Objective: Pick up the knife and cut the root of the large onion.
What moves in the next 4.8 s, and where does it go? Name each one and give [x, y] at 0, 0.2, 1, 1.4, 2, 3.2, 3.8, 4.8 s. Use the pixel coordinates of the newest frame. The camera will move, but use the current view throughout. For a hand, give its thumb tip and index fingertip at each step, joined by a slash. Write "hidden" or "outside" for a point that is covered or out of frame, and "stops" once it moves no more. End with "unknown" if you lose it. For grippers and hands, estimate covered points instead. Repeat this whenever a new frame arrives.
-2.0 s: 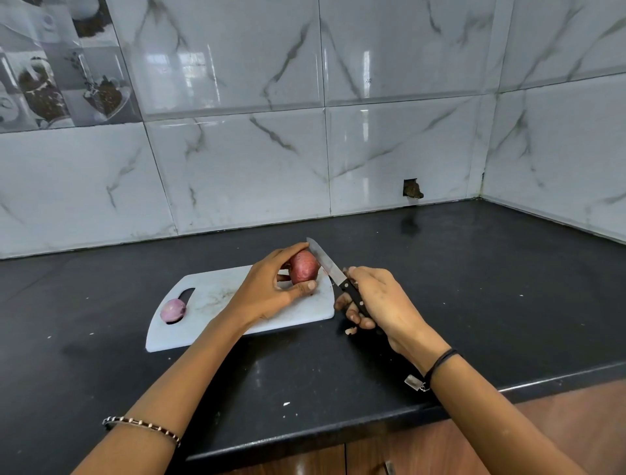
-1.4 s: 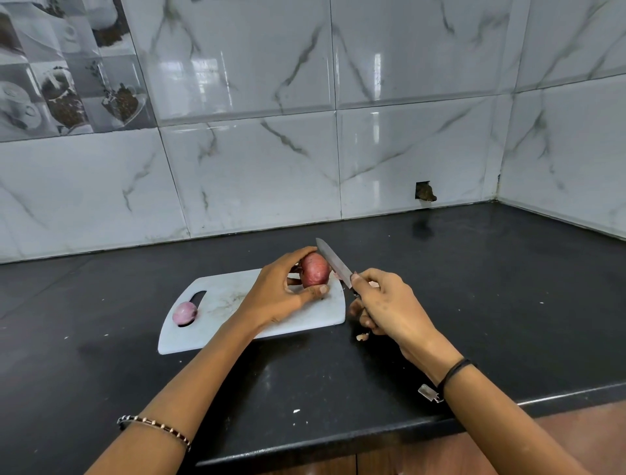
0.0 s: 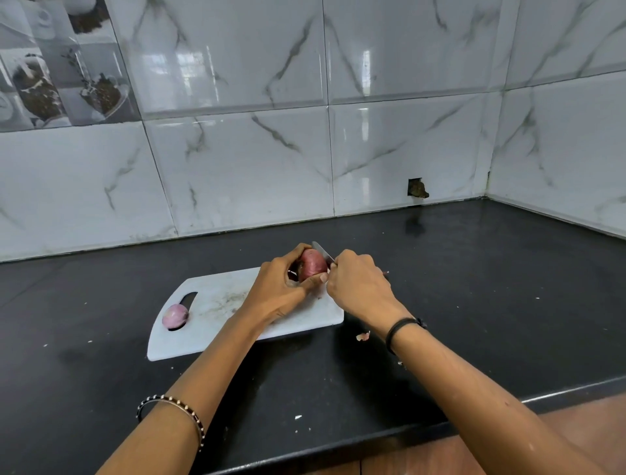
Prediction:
black-handled knife: [328, 258] [333, 265] [327, 267] [330, 280] [345, 269] [326, 265] [325, 256] [331, 278]
left hand: [328, 272]/[316, 247] [328, 271]/[320, 253] [328, 269]/[320, 255] [330, 270]/[322, 256] [319, 281]/[315, 250] [322, 291]/[311, 252] stops
right hand: [330, 268]/[336, 269] [337, 276]/[342, 280] [333, 278]/[335, 274] [340, 286]/[340, 281] [361, 277]/[358, 290] [335, 275]/[334, 268] [341, 276]/[335, 273] [342, 283]/[347, 298]

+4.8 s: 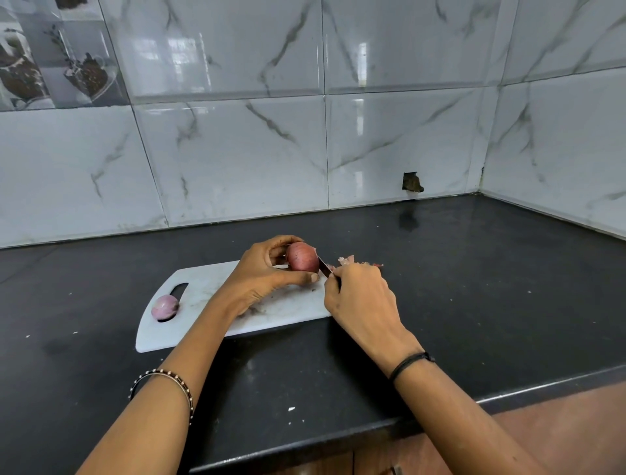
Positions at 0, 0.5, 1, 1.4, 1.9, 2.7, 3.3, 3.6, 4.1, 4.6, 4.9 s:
large red onion: [302, 259] [300, 260] [303, 259] [298, 261] [292, 257] [290, 261] [300, 260] [289, 263] [288, 262] [288, 258] [294, 257]
black-handled knife: [326, 269] [319, 273] [325, 265] [330, 260] [323, 271] [337, 270] [335, 257] [327, 259] [324, 259] [315, 261] [318, 257]
left hand: [318, 281]/[307, 246] [316, 280]/[303, 248] [315, 279]/[314, 266] [317, 271]/[307, 253] [311, 275]/[292, 243] [314, 280]/[295, 250] [314, 264]/[313, 232] [296, 277]/[290, 245] [292, 281]/[287, 245] [296, 271]/[291, 242] [299, 254]/[297, 237]
right hand: [337, 275]/[342, 290] [339, 313]/[333, 301] [336, 282]/[324, 276] [357, 278]/[343, 270] [342, 275]/[340, 279] [354, 270]/[354, 274] [351, 256]/[353, 268] [338, 257]/[341, 269] [332, 261]/[332, 279] [321, 266]/[325, 282] [324, 263]/[326, 285]

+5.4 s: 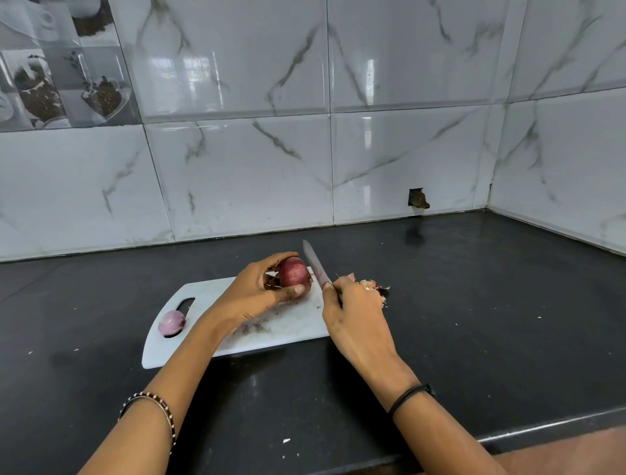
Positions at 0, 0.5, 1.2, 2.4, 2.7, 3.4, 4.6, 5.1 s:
black-handled knife: [323, 277] [324, 280] [327, 278] [322, 279] [321, 279] [314, 277] [324, 280] [316, 266]
left hand: [307, 290]/[301, 255] [313, 287]/[303, 249] [315, 288]/[304, 248] [314, 279]/[310, 254] [309, 285]/[303, 256] [305, 297]/[293, 255] [315, 293]/[306, 253] [311, 291]/[307, 255]
right hand: [327, 281]/[330, 300] [333, 285]/[340, 312] [330, 282]/[341, 299] [330, 297]/[323, 289] [333, 291]/[332, 298] [318, 284]/[322, 296] [333, 283]/[338, 308] [323, 281]/[328, 290]

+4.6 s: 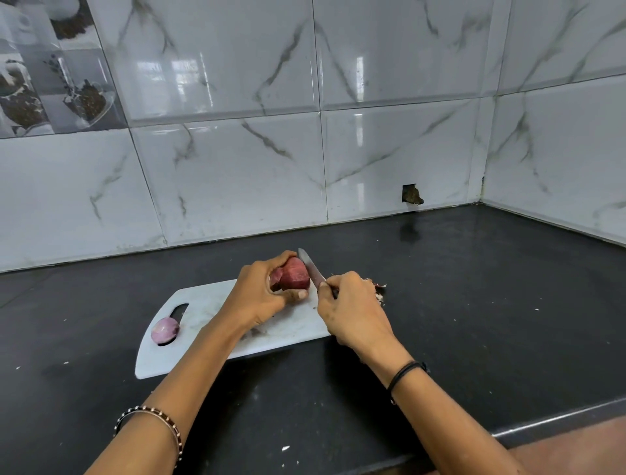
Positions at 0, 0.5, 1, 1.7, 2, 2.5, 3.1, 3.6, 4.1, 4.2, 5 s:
large red onion: [292, 275] [295, 273] [295, 274] [293, 272] [295, 274] [297, 273] [286, 277] [254, 288] [257, 286] [258, 286] [253, 291]
black-handled knife: [319, 280] [310, 267] [309, 265] [307, 264] [308, 264] [306, 270] [303, 277] [284, 286] [278, 287] [282, 287] [289, 289]
left hand: [311, 294]/[300, 254] [307, 292]/[302, 255] [306, 293]/[300, 253] [306, 291]/[304, 260] [307, 290]/[305, 256] [304, 292]/[306, 258] [301, 301]/[286, 260] [267, 321]/[260, 270] [276, 315]/[262, 268] [276, 314]/[262, 267] [276, 313]/[255, 269]
right hand: [328, 283]/[334, 308] [318, 281]/[323, 290] [310, 276]/[316, 284] [309, 280]/[315, 281] [307, 278]/[315, 280] [313, 289]/[316, 288] [312, 284]/[313, 294] [291, 292]/[295, 312] [284, 294]/[293, 311] [289, 295]/[299, 308] [294, 292]/[300, 305]

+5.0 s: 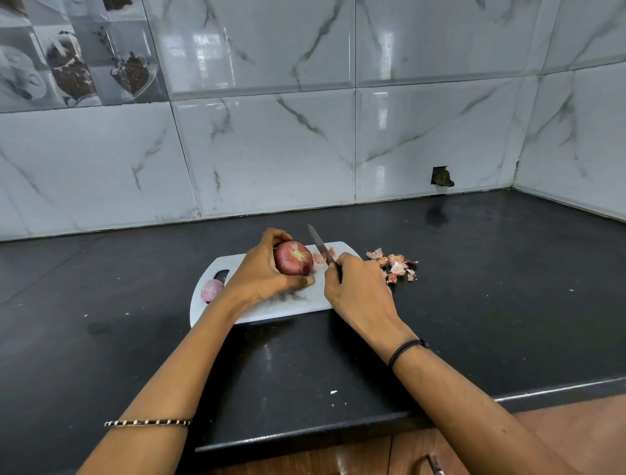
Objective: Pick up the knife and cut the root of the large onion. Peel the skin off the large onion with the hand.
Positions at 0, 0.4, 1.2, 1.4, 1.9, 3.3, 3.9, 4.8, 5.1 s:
large red onion: [292, 260] [293, 259] [276, 245] [284, 247] [271, 237] [298, 236] [309, 220] [382, 241] [384, 242]
black-handled knife: [329, 259] [319, 253] [323, 275] [360, 269] [307, 288] [325, 293] stops
left hand: [314, 281]/[294, 240] [314, 280]/[289, 241] [304, 248]/[280, 239] [308, 248]/[289, 242] [293, 226]/[281, 235] [313, 222]/[303, 233] [324, 206]/[317, 223] [397, 215]/[379, 239] [397, 216]/[382, 243]
right hand: [333, 262]/[339, 274] [325, 259]/[334, 274] [336, 275]/[340, 281] [370, 270]/[375, 277] [317, 281]/[324, 288] [328, 272]/[335, 282] [300, 274]/[294, 262] [390, 257]/[395, 219] [395, 252]/[398, 235]

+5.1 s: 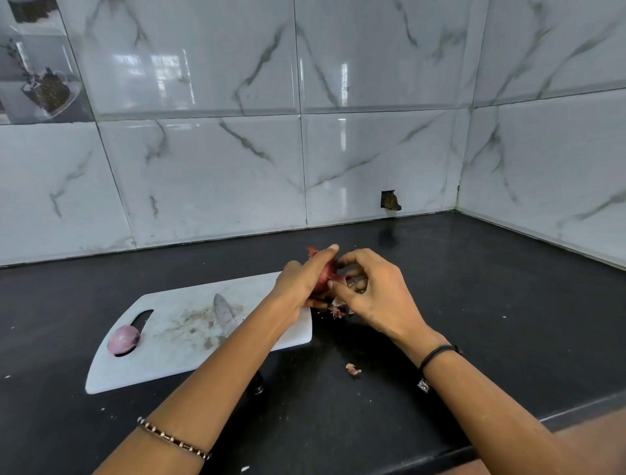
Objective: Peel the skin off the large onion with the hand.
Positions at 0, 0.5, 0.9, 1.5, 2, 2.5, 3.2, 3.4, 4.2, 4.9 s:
large red onion: [324, 273] [314, 273] [310, 272] [311, 272] [318, 275] stops
left hand: [337, 246]/[326, 272] [328, 245]/[322, 279] [318, 240]/[319, 280] [317, 240]/[317, 274] [335, 258]/[325, 268] [339, 288]/[327, 258] [341, 300]/[328, 257] [340, 298]/[326, 257] [335, 293]/[325, 255] [336, 298]/[329, 256]
right hand: [333, 284]/[336, 267] [336, 263]/[333, 268] [314, 278]/[323, 266] [341, 264]/[340, 266] [338, 279]/[335, 264] [328, 265]/[336, 262] [352, 253]/[348, 269] [359, 256]/[356, 268] [335, 264]/[332, 260] [340, 264]/[337, 265]

